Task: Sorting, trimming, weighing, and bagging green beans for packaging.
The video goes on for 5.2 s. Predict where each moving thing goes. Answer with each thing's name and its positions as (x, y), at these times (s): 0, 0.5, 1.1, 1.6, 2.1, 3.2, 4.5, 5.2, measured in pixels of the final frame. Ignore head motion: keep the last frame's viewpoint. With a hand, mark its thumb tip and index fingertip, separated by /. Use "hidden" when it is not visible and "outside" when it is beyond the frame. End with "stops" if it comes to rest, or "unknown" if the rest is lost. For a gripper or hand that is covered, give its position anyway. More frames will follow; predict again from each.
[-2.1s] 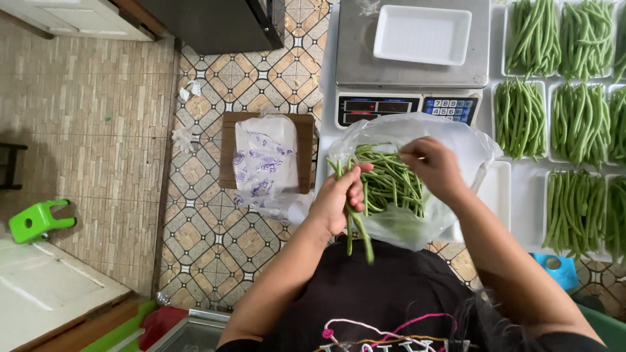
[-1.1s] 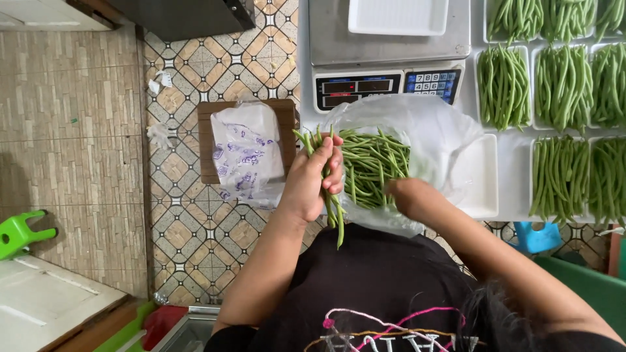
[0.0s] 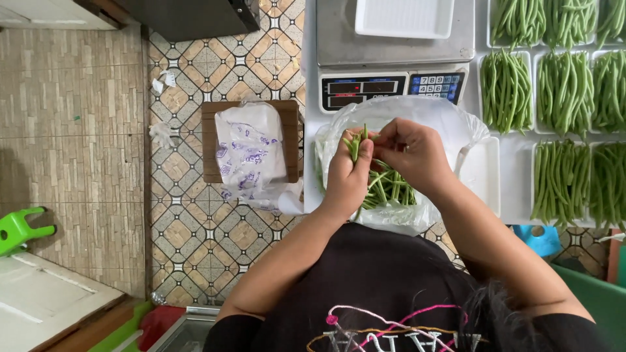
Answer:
bunch of green beans: (356, 161) (329, 174) (346, 156) (330, 182) (348, 187) (319, 180) (342, 179) (364, 195)
left hand: (367, 139)/(375, 142) (324, 142)/(338, 146) (360, 136)/(370, 133) (320, 144)/(332, 143) (351, 153)/(358, 150) (302, 140)/(316, 141) (348, 155)/(360, 156) (356, 157)/(365, 157)
right hand: (371, 154)/(374, 143) (380, 156)/(387, 158) (367, 145)/(372, 141) (366, 149)/(368, 146) (397, 158)/(395, 154) (395, 149)/(393, 147) (389, 148)/(389, 146) (441, 185)/(448, 189)

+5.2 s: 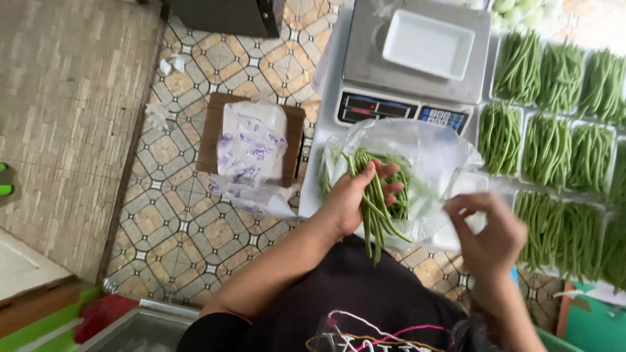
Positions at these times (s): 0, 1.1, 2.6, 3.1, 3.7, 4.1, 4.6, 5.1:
bunch of green beans: (372, 200) (376, 187) (422, 42) (421, 40) (419, 42) (425, 46) (425, 46) hidden
left hand: (371, 164)/(380, 165) (393, 177)/(387, 165) (398, 56)/(383, 13) (398, 38)/(397, 22) (385, 30)/(394, 11) (348, 91)/(345, 85) (353, 159)/(363, 163) (327, 181)/(351, 152)
right hand: (449, 201)/(455, 204) (362, 207)/(364, 199) (425, 47)/(428, 41) (423, 42)/(419, 28) (428, 28)/(423, 17) (431, 111)/(424, 105) (409, 221)/(405, 221) (360, 196)/(368, 179)

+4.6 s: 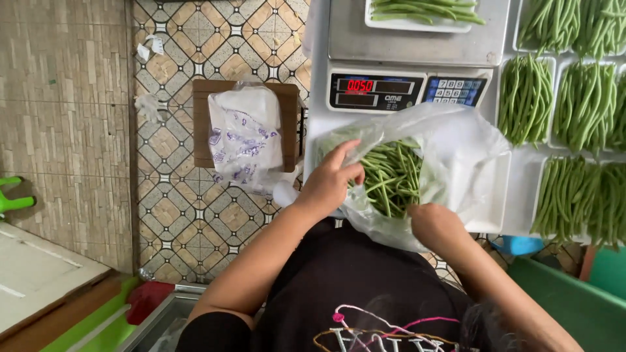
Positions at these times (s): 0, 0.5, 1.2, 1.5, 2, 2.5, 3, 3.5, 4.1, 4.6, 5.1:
clear plastic bag of green beans: (406, 176) (402, 191) (406, 192) (411, 195) (407, 194) (407, 193) (402, 198) (403, 196) (402, 185) (399, 194) (396, 199)
left hand: (346, 172)/(358, 178) (320, 200)/(342, 168) (324, 210)/(346, 179) (326, 211)/(350, 179) (323, 206)/(345, 178) (321, 213)/(344, 187) (369, 243)/(384, 238) (360, 248)/(368, 245) (340, 226)/(343, 221) (346, 188)/(351, 157) (355, 190)/(365, 158)
right hand: (418, 218)/(414, 218) (362, 194)/(369, 174) (423, 168)/(416, 156) (431, 180)/(429, 171) (396, 178)/(389, 166) (416, 180)/(415, 175) (386, 201)/(377, 188) (393, 195)/(397, 177) (403, 176)/(410, 157) (374, 174)/(375, 176) (385, 165)/(390, 163)

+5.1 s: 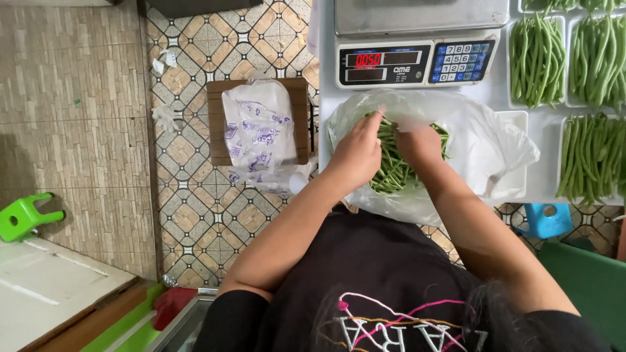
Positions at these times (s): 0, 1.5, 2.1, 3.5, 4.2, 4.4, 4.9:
bunch of green beans: hidden (350, 142) (420, 147) (360, 144) (412, 136) (419, 143) (356, 143)
left hand: (375, 145)/(382, 114) (344, 121)/(367, 122) (430, 150)/(438, 135) (356, 121)/(376, 133) (419, 126)/(430, 124) (423, 131)/(436, 131) (363, 113)/(383, 119)
right hand: (400, 134)/(406, 133) (434, 163)/(429, 153) (455, 157)/(449, 159) (425, 154)/(428, 160) (453, 145)/(463, 148) (435, 126)/(448, 130) (419, 137)/(417, 134)

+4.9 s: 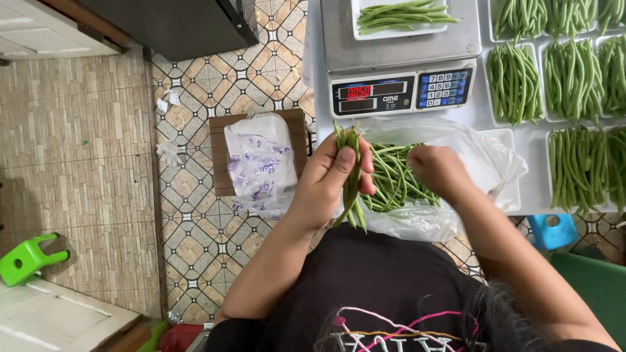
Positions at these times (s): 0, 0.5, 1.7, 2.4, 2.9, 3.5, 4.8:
bunch of green beans: (350, 176) (364, 177) (399, 29) (400, 0) outside outside hidden
left hand: (354, 150)/(372, 154) (368, 157)/(383, 155) (401, 12)/(403, 9) (306, 71)/(302, 66) (281, 131)/(279, 125) (324, 166)/(322, 163) (344, 215)/(353, 177)
right hand: (410, 163)/(408, 159) (408, 162)/(412, 160) (404, 69)/(404, 49) (391, 1)/outside outside (440, 176)/(425, 177) (412, 161)/(409, 155)

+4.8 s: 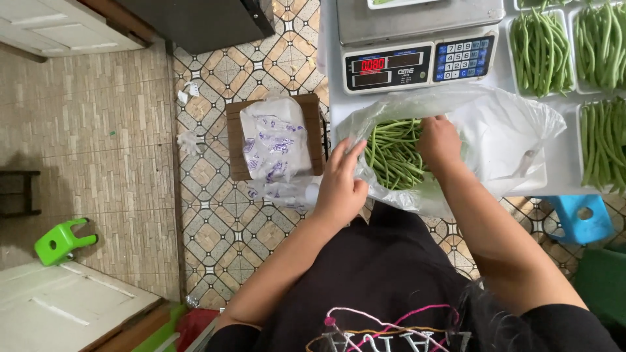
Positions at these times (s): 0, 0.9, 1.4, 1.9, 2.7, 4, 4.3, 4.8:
single green bean: hidden hidden hidden hidden hidden (424, 141) (452, 171) (429, 144)
left hand: (355, 182)/(364, 143) (362, 169)/(368, 147) (365, 172)/(374, 152) (363, 174)/(373, 156) (367, 170)/(375, 152) (354, 178)/(364, 160) (396, 173)/(402, 155) (407, 148)/(420, 146)
right hand: (428, 137)/(425, 131) (416, 154)/(414, 157) (397, 163)/(396, 146) (412, 145)/(427, 130) (408, 151)/(419, 139) (436, 147)/(436, 139) (487, 148)/(488, 145) (453, 161)/(455, 158)

